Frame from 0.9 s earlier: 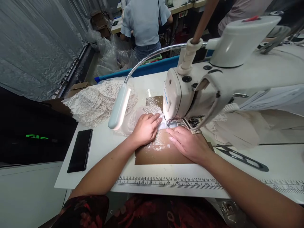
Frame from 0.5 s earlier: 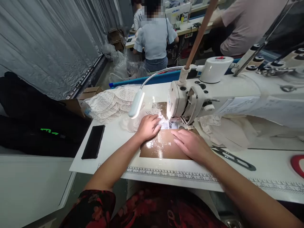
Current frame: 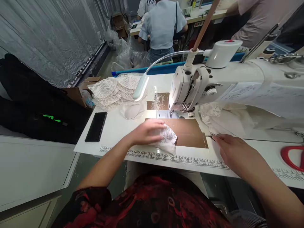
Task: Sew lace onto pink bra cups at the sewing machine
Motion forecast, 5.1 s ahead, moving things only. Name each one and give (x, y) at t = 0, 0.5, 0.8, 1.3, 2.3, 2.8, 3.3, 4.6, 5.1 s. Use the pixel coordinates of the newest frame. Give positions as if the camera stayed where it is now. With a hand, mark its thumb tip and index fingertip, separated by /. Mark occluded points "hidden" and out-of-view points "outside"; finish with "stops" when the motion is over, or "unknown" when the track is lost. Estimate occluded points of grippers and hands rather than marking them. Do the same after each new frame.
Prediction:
pink bra cup with white lace: (164, 138) (159, 137) (158, 141) (160, 143) (162, 146) (163, 146) (163, 146) (165, 149) (161, 147)
dark metal thread snips: (215, 136) (214, 137) (176, 126) (168, 127) (169, 129) (169, 126) (169, 127) (172, 129) (171, 129)
left hand: (163, 138)/(168, 128) (160, 128)/(161, 126) (162, 129)/(161, 130) (163, 129)/(165, 129) (165, 132)/(161, 135) (166, 132)/(163, 135) (162, 132)/(162, 134) (164, 136)/(166, 132) (164, 130)/(164, 131)
right hand: (224, 146)/(214, 137) (212, 141)/(209, 136) (176, 128)/(169, 124) (167, 130)/(163, 127) (166, 131)/(164, 131) (166, 129)/(164, 126) (167, 130)/(165, 128) (168, 132)/(167, 135) (169, 130)/(166, 129)

